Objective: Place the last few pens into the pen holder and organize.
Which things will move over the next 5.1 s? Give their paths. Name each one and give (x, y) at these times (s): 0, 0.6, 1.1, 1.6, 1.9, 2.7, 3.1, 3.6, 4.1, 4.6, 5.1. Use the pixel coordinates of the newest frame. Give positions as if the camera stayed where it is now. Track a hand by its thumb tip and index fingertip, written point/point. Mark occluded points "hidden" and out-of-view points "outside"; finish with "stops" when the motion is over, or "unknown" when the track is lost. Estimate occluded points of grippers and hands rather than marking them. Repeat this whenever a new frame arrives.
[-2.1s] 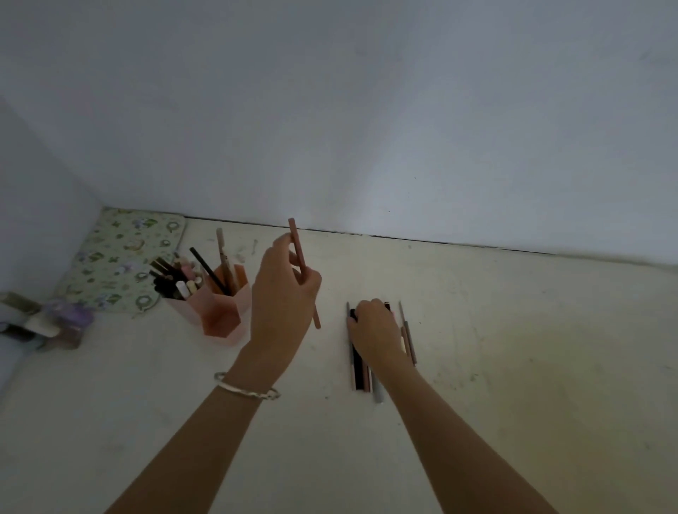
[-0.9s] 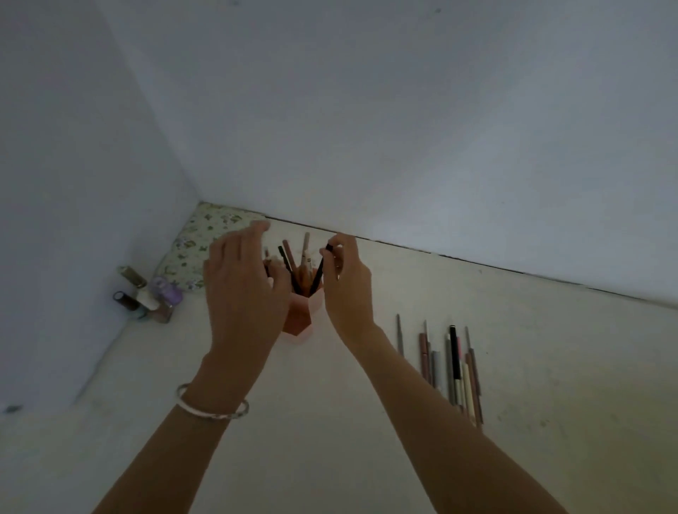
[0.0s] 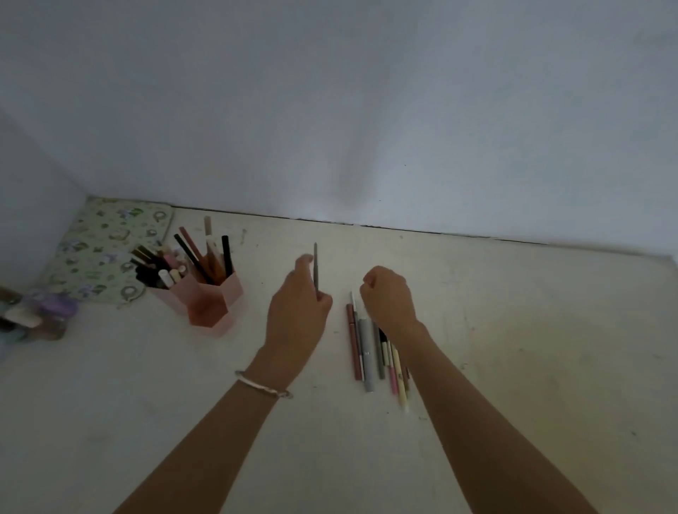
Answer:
slim gray pen: (316, 278) (173, 205) (181, 232) (186, 252) (186, 252) hidden hidden hidden hidden hidden hidden
slim silver pen with clear ends: (358, 337) (352, 234) (230, 237) (230, 249) (230, 249) (230, 249) (230, 249) (230, 249) (230, 249) (230, 249) hidden
reddish-brown pen: (354, 342) (354, 342) (354, 342) (354, 342) (352, 312) (179, 216) hidden hidden hidden hidden hidden
thick light-gray pen: (366, 355) (366, 355) (366, 355) (366, 355) (366, 355) (326, 283) (241, 242) (226, 261) (215, 274) stops
gray-green pen: (378, 351) (378, 351) (378, 351) (378, 351) (378, 351) (378, 351) (378, 351) (378, 351) (369, 321) (363, 301) (165, 222)
thin silver-gray pen: (398, 322) (398, 322) (398, 322) (398, 322) (398, 322) (398, 322) (398, 322) (398, 322) (398, 322) (398, 322) (374, 256)
left hand: (322, 293)/(310, 257) (198, 226)/(147, 166) (138, 255)/(118, 204) (316, 310)/(314, 299) (354, 320)/(345, 318) (214, 230)/(185, 181) (164, 256)/(154, 223) (218, 270)/(221, 248) (378, 318)/(372, 312) (356, 288)/(347, 271) (200, 218)/(177, 178)
right hand: (372, 285)/(368, 287) (379, 185)/(381, 181) (256, 213)/(254, 203) (337, 223)/(329, 195) (412, 257)/(403, 237) (348, 248)/(347, 244) (276, 219)/(275, 208) (262, 250)/(259, 241) (439, 279)/(425, 268) (409, 294)/(409, 294) (387, 220)/(392, 203)

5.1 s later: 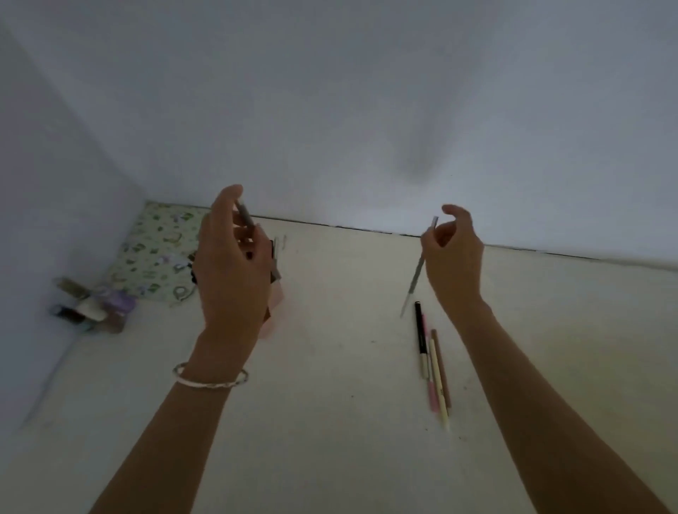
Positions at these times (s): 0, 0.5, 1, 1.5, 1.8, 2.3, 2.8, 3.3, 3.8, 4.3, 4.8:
thin silver-gray pen: (418, 267) (306, 241) (269, 270) hidden hidden hidden hidden hidden hidden hidden hidden
black and silver pen: (422, 338) (422, 338) (422, 338) (422, 338) (432, 321) (392, 276) (239, 252) (239, 262) hidden hidden hidden
tan-brown pencil: (441, 368) (441, 368) (441, 368) (441, 368) (441, 368) (448, 344) (356, 241) (264, 262) (257, 280) stops
pink pen: (429, 364) (429, 364) (429, 364) (429, 364) (429, 364) (429, 364) (429, 364) (429, 364) (429, 364) (414, 319) (387, 259)
pale yellow pen: (439, 384) (439, 384) (439, 384) (439, 384) (439, 384) (439, 384) (439, 384) (439, 384) (439, 384) (439, 384) (422, 349)
left hand: (255, 227)/(237, 189) (225, 249)/(222, 242) (230, 242)/(228, 218) (420, 315)/(409, 313) (423, 318)/(409, 302) (387, 263)/(378, 216) (241, 241)/(236, 219) (190, 226)/(192, 202) (363, 290)/(365, 279) (414, 327)/(404, 314) (389, 252)/(375, 213)
right hand: (432, 231)/(438, 214) (338, 215)/(341, 199) (296, 251)/(290, 224) (489, 285)/(477, 269) (487, 317)/(476, 305) (443, 328)/(447, 307) (371, 222)/(387, 191) (268, 242)/(264, 221) (408, 230)/(400, 214) (469, 309)/(460, 300) (419, 318)/(418, 303)

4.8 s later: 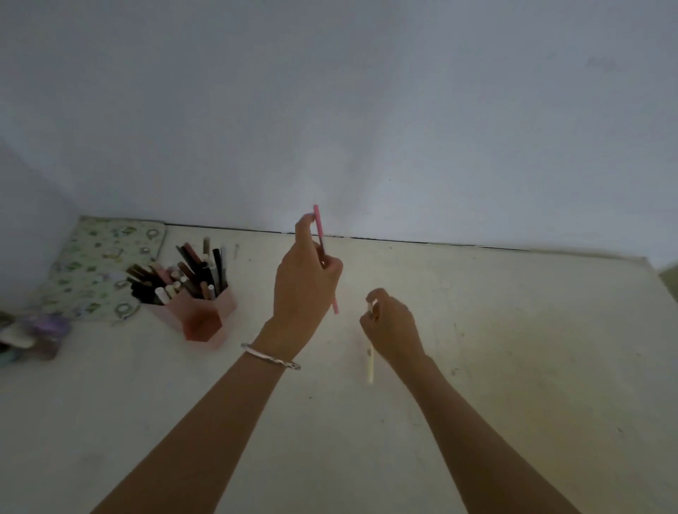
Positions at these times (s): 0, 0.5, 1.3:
pink pen: (325, 259) (141, 239) hidden
pale yellow pen: (371, 344) (256, 231) (192, 286)
left hand: (332, 254)/(317, 217) (162, 242)/(121, 180) (91, 242)/(64, 210)
right hand: (369, 315)/(367, 301) (285, 206)/(288, 188) (244, 263)/(254, 217)

